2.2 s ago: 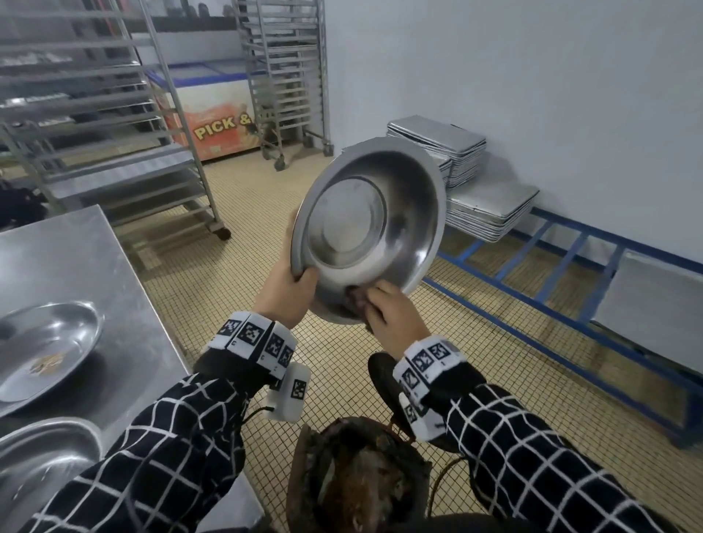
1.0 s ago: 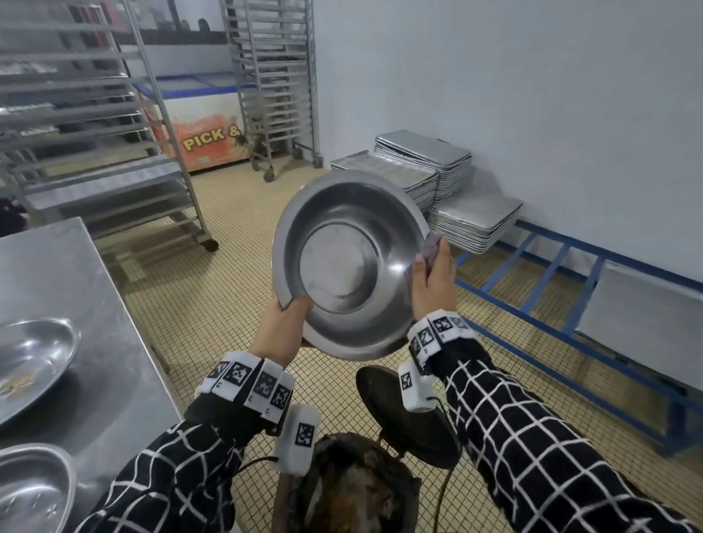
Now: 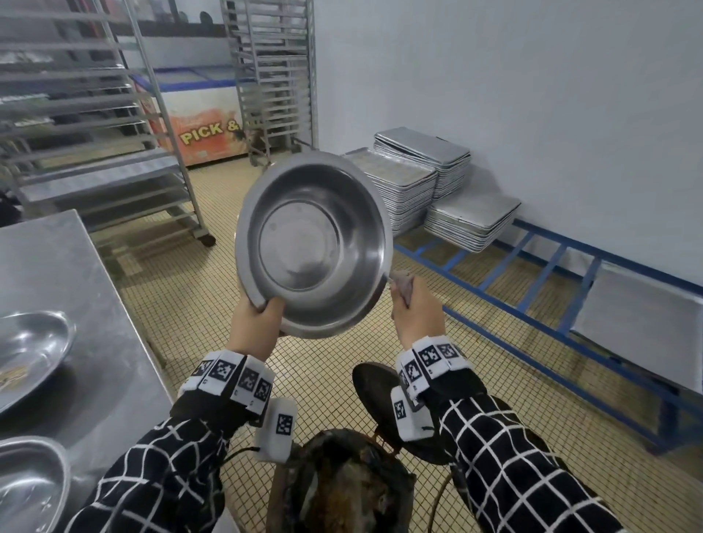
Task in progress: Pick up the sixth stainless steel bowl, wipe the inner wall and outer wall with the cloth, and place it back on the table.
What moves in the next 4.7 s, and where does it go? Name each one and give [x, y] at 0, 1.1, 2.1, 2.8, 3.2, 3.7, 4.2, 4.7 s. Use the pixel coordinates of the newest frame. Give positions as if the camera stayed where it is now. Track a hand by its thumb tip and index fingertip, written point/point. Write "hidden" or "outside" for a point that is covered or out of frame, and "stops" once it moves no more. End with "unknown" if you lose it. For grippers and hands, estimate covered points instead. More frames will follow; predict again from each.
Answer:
large stainless steel bowl: [314, 244] [326, 252] [328, 231] [319, 264] [308, 246] [315, 264] [310, 260] [273, 242]
grey-purple cloth: [403, 287] [387, 282] [394, 283] [292, 312] [308, 305] [406, 231] [377, 283] [351, 331]
left hand: [281, 298]/[286, 297] [279, 277]/[275, 260] [314, 305]/[306, 294] [264, 278]/[265, 271] [256, 263]/[256, 247] [259, 282]/[261, 277] [260, 285]/[233, 264] [245, 295]/[249, 291]
right hand: [391, 282]/[396, 292] [362, 314]/[372, 288] [383, 275]/[395, 275] [289, 334]/[280, 312] [298, 315]/[298, 304] [380, 254]/[401, 225] [370, 280]/[377, 284] [361, 290]/[364, 304]

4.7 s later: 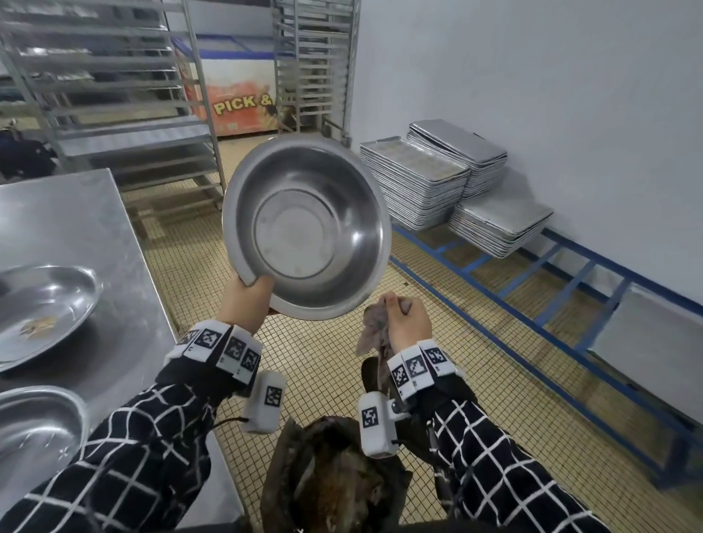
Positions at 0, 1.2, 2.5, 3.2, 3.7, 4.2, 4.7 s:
large stainless steel bowl: [306, 226] [327, 262] [285, 228] [302, 253] [307, 276] [316, 285] [294, 245]
grey-purple cloth: [375, 326] [395, 268] [353, 280] [348, 252] [372, 247] [399, 255] [385, 275]
left hand: [273, 277]/[277, 273] [278, 261]/[282, 260] [252, 263]/[253, 258] [247, 249]/[256, 254] [254, 268]/[261, 278] [259, 284]/[243, 264] [254, 285]/[259, 281]
right hand: [390, 286]/[391, 300] [375, 295]/[390, 264] [361, 269]/[358, 258] [330, 295]/[329, 274] [366, 277]/[381, 247] [388, 269]/[398, 268] [381, 274]/[378, 284]

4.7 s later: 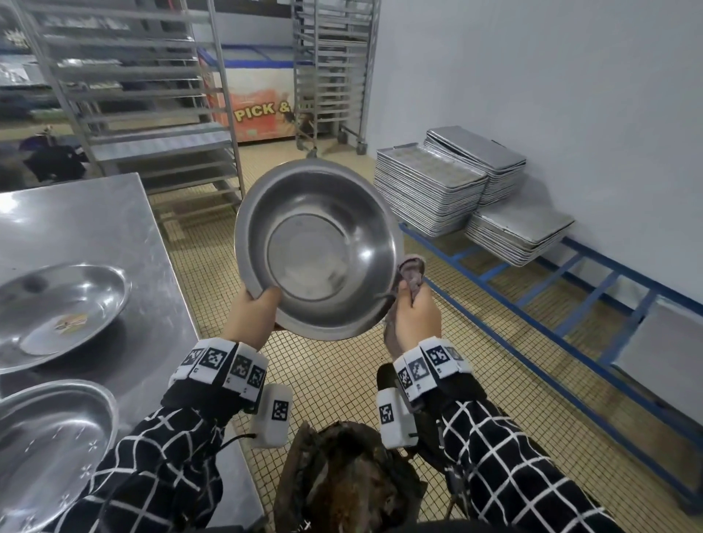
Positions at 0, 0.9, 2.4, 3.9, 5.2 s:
large stainless steel bowl: [320, 248] [341, 304] [353, 274] [339, 285] [358, 242]
grey-purple cloth: [409, 280] [384, 254] [437, 282] [425, 267] [432, 269]
left hand: [280, 287]/[285, 283] [289, 311]/[284, 306] [309, 295]/[327, 305] [274, 278]/[293, 283] [341, 285]/[333, 281]
right hand: [404, 280]/[401, 289] [386, 282]/[396, 248] [428, 289]/[426, 298] [417, 280]/[415, 286] [418, 279]/[422, 279]

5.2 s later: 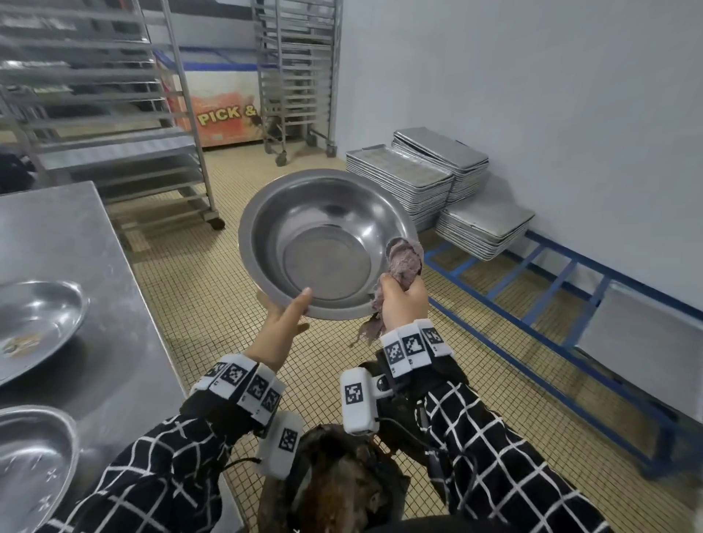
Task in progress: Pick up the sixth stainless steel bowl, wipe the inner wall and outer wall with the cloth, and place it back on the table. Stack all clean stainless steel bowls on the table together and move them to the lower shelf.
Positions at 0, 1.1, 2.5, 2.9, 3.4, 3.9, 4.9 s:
large stainless steel bowl: [327, 244] [276, 277] outside outside outside outside outside
grey-purple cloth: [401, 267] [367, 285] outside outside outside stops
left hand: [311, 287]/[303, 284] [215, 316]/[233, 305] unknown
right hand: [387, 277]/[391, 277] [351, 310]/[356, 307] outside outside outside outside [68, 308]/[74, 293]

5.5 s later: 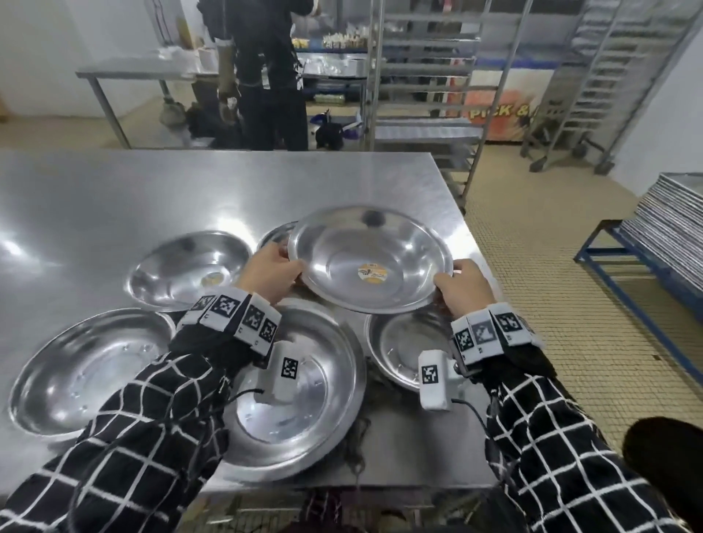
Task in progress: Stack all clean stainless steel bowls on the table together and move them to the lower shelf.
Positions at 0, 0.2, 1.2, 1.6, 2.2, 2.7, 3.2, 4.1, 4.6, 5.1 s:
shallow steel bowl with sticker: [370, 259] [336, 295] [307, 359] [327, 377] [327, 377] [327, 377] [327, 377] hidden hidden hidden
shallow steel bowl with sticker: [189, 269] [189, 269] [189, 269] [189, 269] [202, 280] [193, 238] [255, 271] [307, 352] [306, 391] [306, 391]
small embossed steel bowl: [277, 235] [277, 235] [277, 235] [277, 235] [277, 235] [277, 235] [277, 235] [277, 235] [277, 235] [300, 247]
left hand: [300, 266]/[299, 272] [239, 317]/[233, 327] [160, 383]/[157, 370] [105, 295]/[107, 302] [126, 284]/[124, 296] [97, 222]/[102, 234] [130, 257]/[141, 273] [187, 355]/[173, 376] [226, 279]/[220, 289] [261, 247]/[251, 266]
right hand: [436, 282]/[440, 271] [392, 336]/[399, 324] [301, 357]/[304, 342] [237, 261]/[238, 254] unknown

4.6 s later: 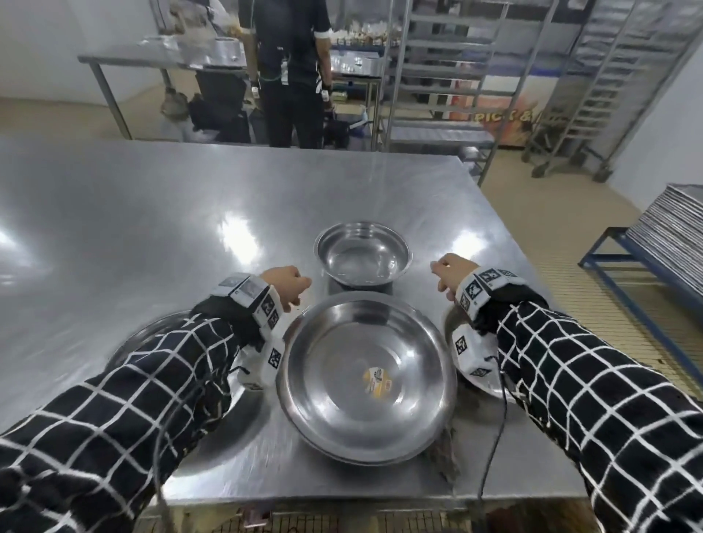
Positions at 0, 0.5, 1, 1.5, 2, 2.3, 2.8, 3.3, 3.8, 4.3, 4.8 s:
small embossed steel bowl: [362, 255] [367, 247] [364, 227] [375, 241] [356, 368] [346, 386] [332, 422] stops
small embossed steel bowl: [148, 339] [148, 339] [148, 339] [148, 339] [148, 339] [148, 339] [148, 339] [182, 373] [202, 300] [325, 304] [358, 352]
left hand: [309, 279]/[300, 289] [326, 247]/[313, 265] [321, 235]/[320, 241] [318, 235]/[315, 249] [302, 341]/[285, 369] [297, 349]/[280, 365] [183, 347]/[177, 358] [112, 420]/[103, 442] [135, 327]/[139, 337] [255, 306]/[251, 328] [292, 349]/[281, 371]
right hand: [432, 262]/[435, 269] [411, 251]/[414, 246] [401, 224]/[405, 228] [429, 232]/[432, 239] [432, 326]/[437, 322] [428, 343]/[434, 330] [318, 291]/[316, 291] [243, 337]/[267, 339] [273, 270]/[279, 276] [398, 276]/[401, 289] [428, 330]/[436, 335]

